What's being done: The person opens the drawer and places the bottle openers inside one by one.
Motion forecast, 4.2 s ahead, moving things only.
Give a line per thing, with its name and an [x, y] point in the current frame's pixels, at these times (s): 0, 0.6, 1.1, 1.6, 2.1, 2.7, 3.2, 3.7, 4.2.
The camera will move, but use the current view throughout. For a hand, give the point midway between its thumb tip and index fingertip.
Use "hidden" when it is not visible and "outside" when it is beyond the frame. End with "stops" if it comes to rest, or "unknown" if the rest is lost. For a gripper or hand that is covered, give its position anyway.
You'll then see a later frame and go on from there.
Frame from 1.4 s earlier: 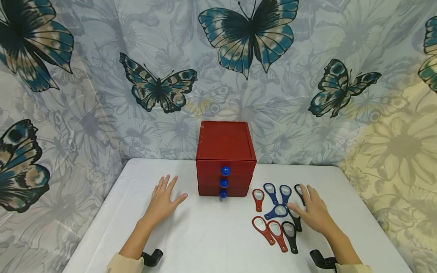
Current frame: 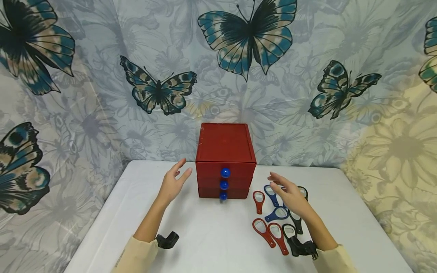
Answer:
red drawer with blue knob: [226, 169] [226, 169] [226, 169] [226, 169] [226, 168] [226, 173] [227, 183] [227, 188] [227, 188]
left hand: [194, 164] [202, 153] [204, 151] [205, 154] [204, 155] stops
right hand: [276, 178] [256, 179] [236, 179] [229, 178] [229, 177] [230, 187] [231, 205] [229, 214] [229, 214]

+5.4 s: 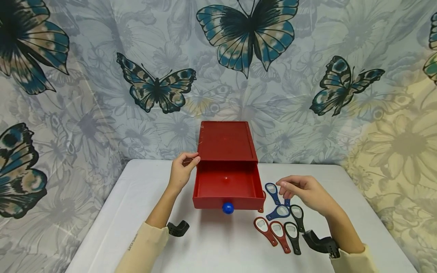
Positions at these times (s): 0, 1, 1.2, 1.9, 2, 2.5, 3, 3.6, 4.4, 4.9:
black bottle opener: [304, 194] [304, 194] [303, 193] [304, 192] [304, 193] [302, 194] [305, 186] [307, 161] [278, 149] [252, 151]
right hand: [285, 186] [310, 189] [313, 192] [315, 198] [315, 198] [312, 200] [313, 191] [314, 164] [288, 153] [262, 156]

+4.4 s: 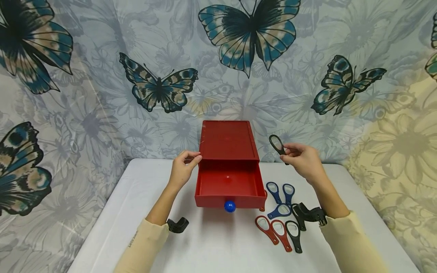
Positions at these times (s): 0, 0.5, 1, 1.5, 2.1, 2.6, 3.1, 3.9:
black bottle opener: [279, 148] [253, 150] [230, 160] [216, 175] [217, 184] stops
right hand: [289, 153] [264, 155] [241, 167] [227, 179] [225, 186] [224, 184] [253, 169] [296, 183]

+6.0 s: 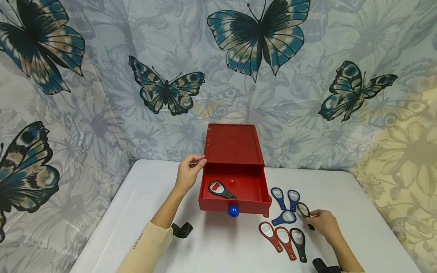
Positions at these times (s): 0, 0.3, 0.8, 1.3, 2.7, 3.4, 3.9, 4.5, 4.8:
black bottle opener: [306, 215] [306, 207] [304, 194] [300, 174] [237, 175] [235, 184] [231, 187] stops
right hand: [315, 220] [316, 211] [314, 198] [308, 179] [248, 180] [243, 187] [251, 171] [291, 167] [297, 179]

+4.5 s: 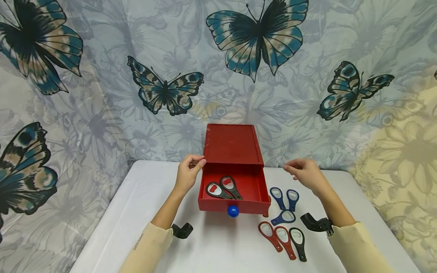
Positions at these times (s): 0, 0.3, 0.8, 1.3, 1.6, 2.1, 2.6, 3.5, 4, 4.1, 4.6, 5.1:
blue bottle opener: [292, 199] [292, 199] [292, 199] [292, 198] [293, 198] [293, 197] [293, 198] [296, 187] [295, 178] [294, 177] [301, 160] [299, 152]
right hand: [290, 167] [296, 179] [301, 194] [300, 204] [302, 206] [304, 205] [302, 206] [306, 194] [305, 184] [305, 182] [311, 165] [308, 158]

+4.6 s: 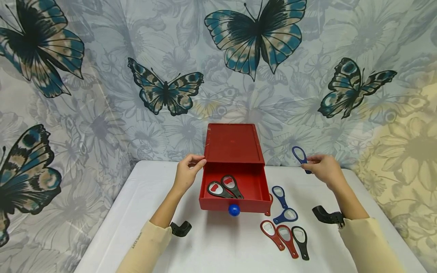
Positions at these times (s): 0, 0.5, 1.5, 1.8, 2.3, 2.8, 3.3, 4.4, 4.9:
blue bottle opener: [302, 159] [299, 151] [269, 152] [259, 156] [248, 166] [244, 171] [245, 177] [244, 183] [244, 183]
right hand: [312, 164] [309, 157] [280, 158] [271, 162] [260, 172] [255, 179] [257, 184] [246, 185] [245, 216]

